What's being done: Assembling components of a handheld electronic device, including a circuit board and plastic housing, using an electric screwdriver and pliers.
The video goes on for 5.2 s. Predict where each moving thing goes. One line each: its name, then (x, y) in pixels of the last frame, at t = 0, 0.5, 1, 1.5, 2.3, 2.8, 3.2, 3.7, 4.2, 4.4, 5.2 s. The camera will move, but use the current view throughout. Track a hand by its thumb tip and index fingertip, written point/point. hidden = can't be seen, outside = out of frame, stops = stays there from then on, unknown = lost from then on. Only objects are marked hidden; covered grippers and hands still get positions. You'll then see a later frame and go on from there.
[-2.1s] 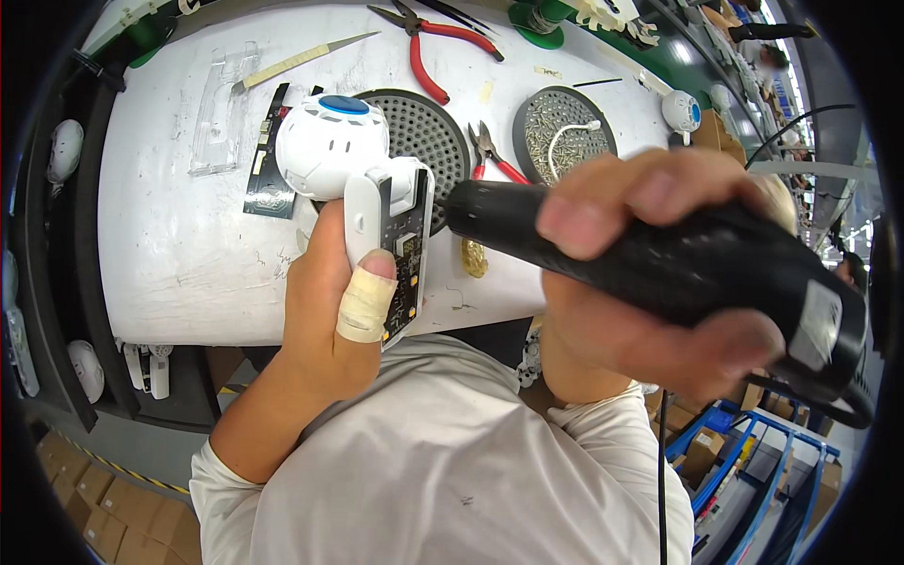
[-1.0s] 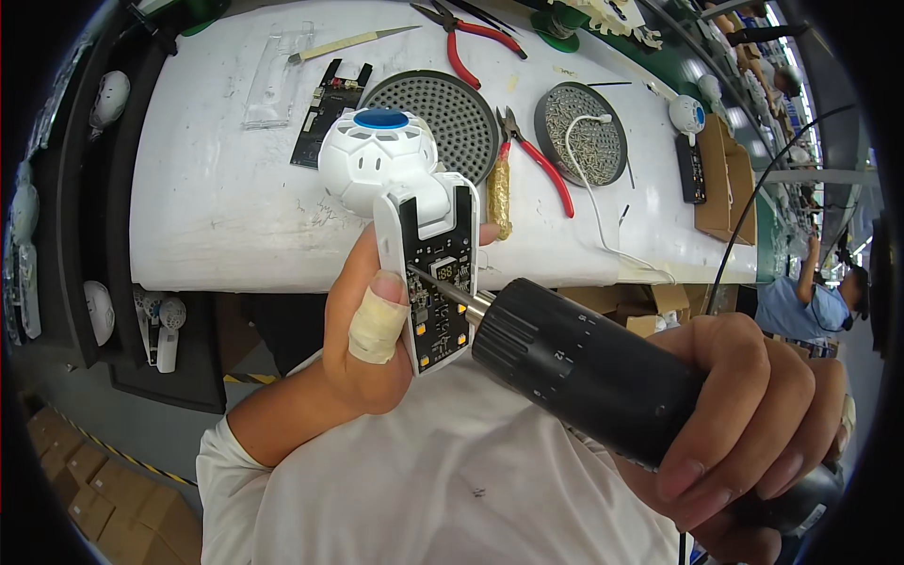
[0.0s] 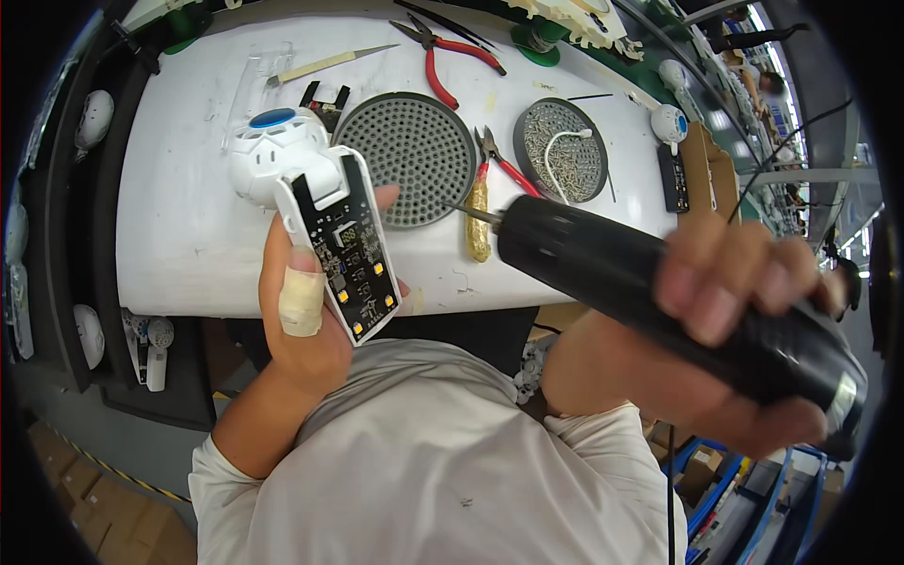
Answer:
white handheld fan with blue cap: (294, 172) (348, 159) (362, 160) (301, 196) (386, 181) (413, 186) (401, 175) (401, 202) (396, 222) (394, 226) (386, 252)
black electric screwdriver: (664, 294) (635, 205) (665, 242) (687, 188) (615, 171) stops
black notched circuit board: (350, 261) (390, 251) (399, 251) (352, 287) (396, 284) (434, 292) (423, 256) (437, 273) (456, 279) (455, 286) (470, 296)
left hand: (286, 248)/(334, 172) (351, 215)/(384, 174) (371, 227)/(375, 178) (333, 286)/(321, 219) (380, 273)/(354, 193) (435, 271)/(439, 210) (408, 265)/(433, 211) (423, 298)/(447, 241) (416, 303)/(453, 250) (410, 300)/(451, 252) (430, 301)/(457, 271)
right hand: (784, 489)/(832, 299) (741, 371)/(705, 144) (797, 417)/(777, 230) (740, 223)/(719, 168) (571, 264)/(565, 227) (459, 247)/(452, 188) (446, 251)/(452, 207) (460, 266)/(461, 224) (470, 305)/(471, 227) (432, 319)/(468, 228) (439, 311)/(475, 240)

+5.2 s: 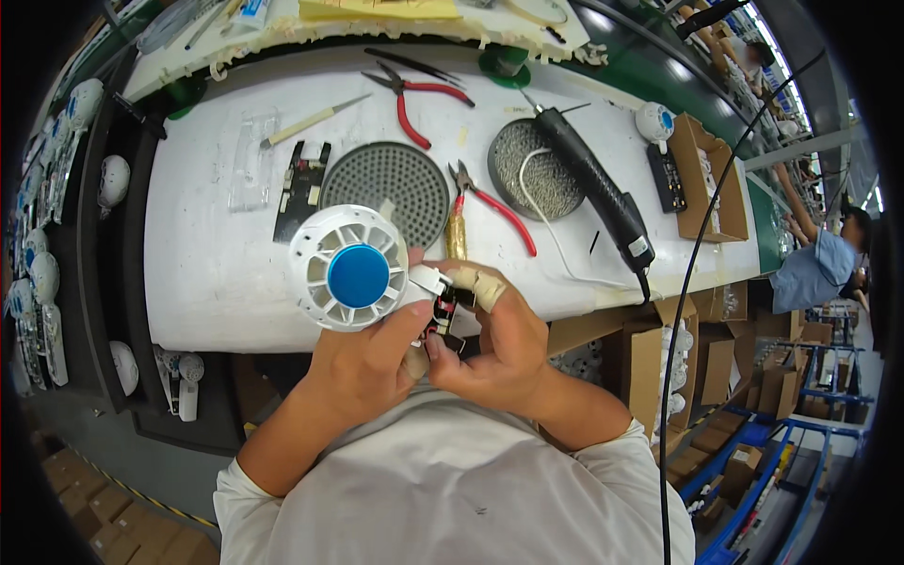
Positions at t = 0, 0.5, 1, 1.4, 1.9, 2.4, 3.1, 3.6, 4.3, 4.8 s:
white handheld fan with blue cap: (373, 282) (347, 288) (340, 288) (373, 269) (347, 255) (336, 276) (322, 297) (330, 289) (335, 259) (305, 273)
black notched circuit board: (452, 316) (443, 327) (441, 334) (456, 325) (440, 327) (435, 350) (433, 368) (430, 364) (401, 359) (328, 372)
left hand: (421, 323)/(431, 295) (424, 331)/(405, 307) (428, 335)/(399, 314) (422, 333)/(405, 297) (432, 360)/(361, 281) (431, 365)/(362, 315) (361, 361)/(365, 226) (395, 342)/(372, 279) (389, 384)/(335, 284) (403, 363)/(317, 318)
right hand: (429, 332)/(450, 265) (416, 346)/(446, 283) (412, 350)/(443, 290) (432, 343)/(463, 276) (413, 351)/(454, 286) (408, 370)/(451, 317) (411, 402)/(427, 312) (413, 397)/(420, 315) (394, 370)/(414, 321) (392, 407)/(377, 368)

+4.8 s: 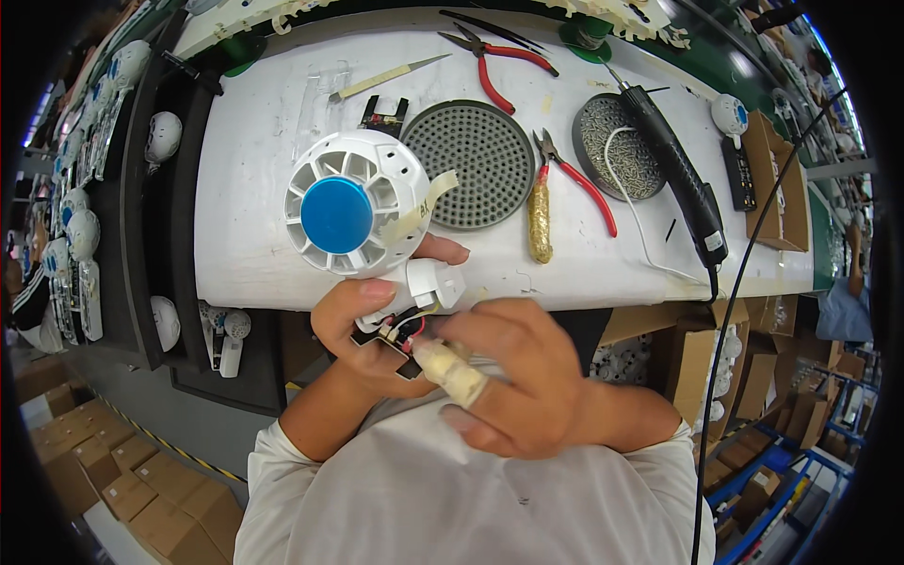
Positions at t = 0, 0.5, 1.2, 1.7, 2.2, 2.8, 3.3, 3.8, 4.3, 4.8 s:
white handheld fan with blue cap: (376, 237) (348, 222) (394, 204) (392, 212) (394, 216) stops
red pliers with one tape-wrapped handle: (552, 178) (552, 178) (583, 249) (463, 357) stops
black notched circuit board: (391, 345) (363, 319) (363, 303) (373, 314) (373, 317) stops
left hand: (470, 340)/(389, 285) (419, 310)/(359, 259) (424, 310)/(367, 235) (436, 312)/(388, 259) (436, 312)/(392, 263) (436, 314)/(397, 270) stops
right hand: (454, 387)/(445, 344) (536, 257)/(582, 193) (609, 284)/(588, 234) (515, 423)/(473, 366) stops

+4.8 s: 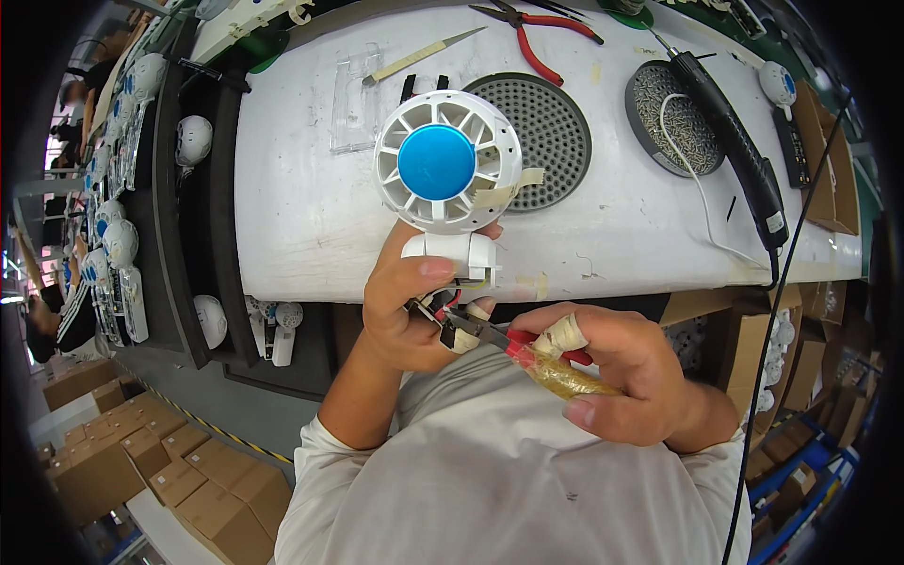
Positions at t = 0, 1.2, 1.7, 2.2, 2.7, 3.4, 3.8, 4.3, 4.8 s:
white handheld fan with blue cap: (448, 203) (448, 205) (448, 208) (435, 193) (427, 187) (440, 191) (458, 193) (434, 187) (416, 176)
red pliers with one tape-wrapped handle: (523, 350) (521, 349) (520, 351) (531, 344) (519, 336) (519, 338) (516, 335) (514, 332) (522, 330)
left hand: (493, 304)/(451, 264) (495, 302)/(454, 268) (495, 306)/(454, 268) (492, 303)/(436, 253) (500, 316)/(440, 248) (501, 312)/(462, 263) (502, 325)/(467, 264) (504, 302)/(458, 255) (499, 292)/(445, 235)
right hand: (576, 416)/(532, 359) (572, 417)/(534, 357) (571, 417)/(537, 359) (554, 413)/(544, 348) (565, 406)/(526, 345) (572, 399)/(527, 346) (569, 396)/(526, 341) (556, 396)/(525, 343) (560, 401)/(532, 339)

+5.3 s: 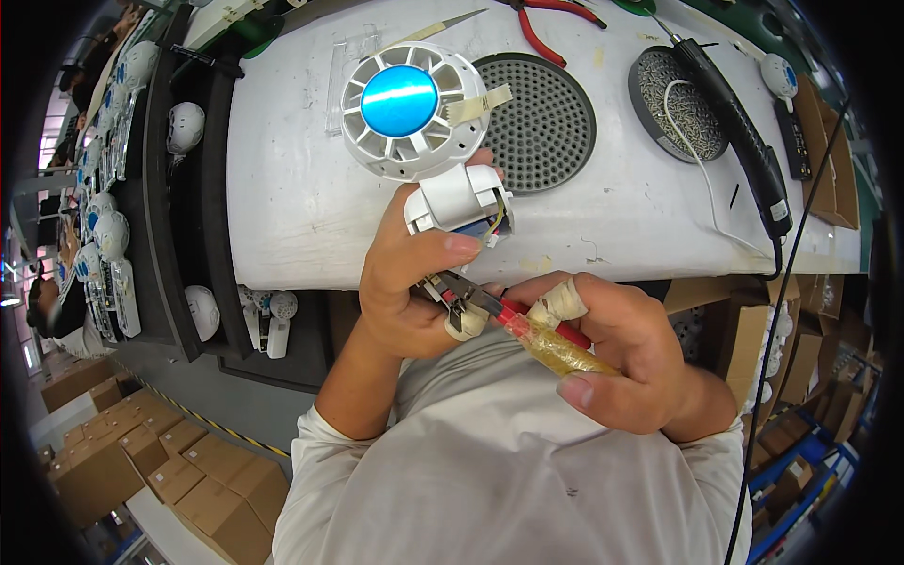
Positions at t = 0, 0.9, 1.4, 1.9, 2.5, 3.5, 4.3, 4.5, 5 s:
white handheld fan with blue cap: (431, 153) (401, 145) (421, 153) (499, 136) (458, 230) (379, 243) (375, 173) stops
red pliers with one tape-wrapped handle: (517, 319) (529, 302) (616, 158) stops
black notched circuit board: (438, 294) (397, 249) (382, 242) (300, 192) (290, 192) stops
black notched circuit board: (423, 76) (423, 76) (423, 76) (423, 76) (423, 76) (423, 76) (398, 87) (365, 155) (318, 293)
left hand: (510, 291)/(476, 241) (474, 252)/(395, 176) (462, 259)/(375, 125) (350, 179)/(267, 131) (382, 252)/(480, 153) (441, 275)/(433, 214) (328, 230)/(328, 209) (308, 290)/(319, 229) (299, 292)/(323, 234)
right hand: (567, 387)/(527, 331) (569, 392)/(542, 306) (591, 237)/(631, 165) (523, 249)/(577, 138) (497, 314)/(528, 227) (447, 327)/(462, 236) (444, 120)/(404, 77) (395, 328)/(367, 318) (416, 245)/(396, 232)

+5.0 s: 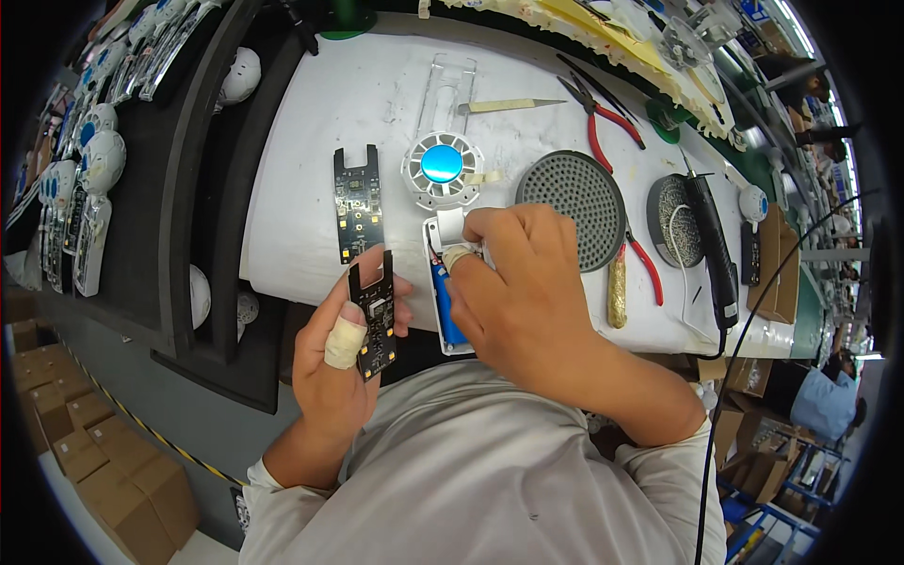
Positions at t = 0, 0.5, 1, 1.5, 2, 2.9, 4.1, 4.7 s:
black notched circuit board: (374, 318) (398, 308) (345, 288) (405, 292) (385, 283) (404, 291) (408, 288) (424, 288)
left hand: (350, 311)/(374, 256) (390, 309)/(385, 243) (379, 296)/(367, 263) (414, 313)/(392, 228) (384, 307)/(375, 224) (410, 333)/(391, 253) (414, 328)/(398, 250) (433, 332)/(415, 256)
right hand: (473, 294)/(468, 278) (447, 276)/(446, 262) (439, 279)/(443, 267) (436, 284)/(437, 272) (442, 285)/(440, 270) (438, 284)/(448, 271) (488, 287)/(484, 269) (461, 286)/(474, 279)

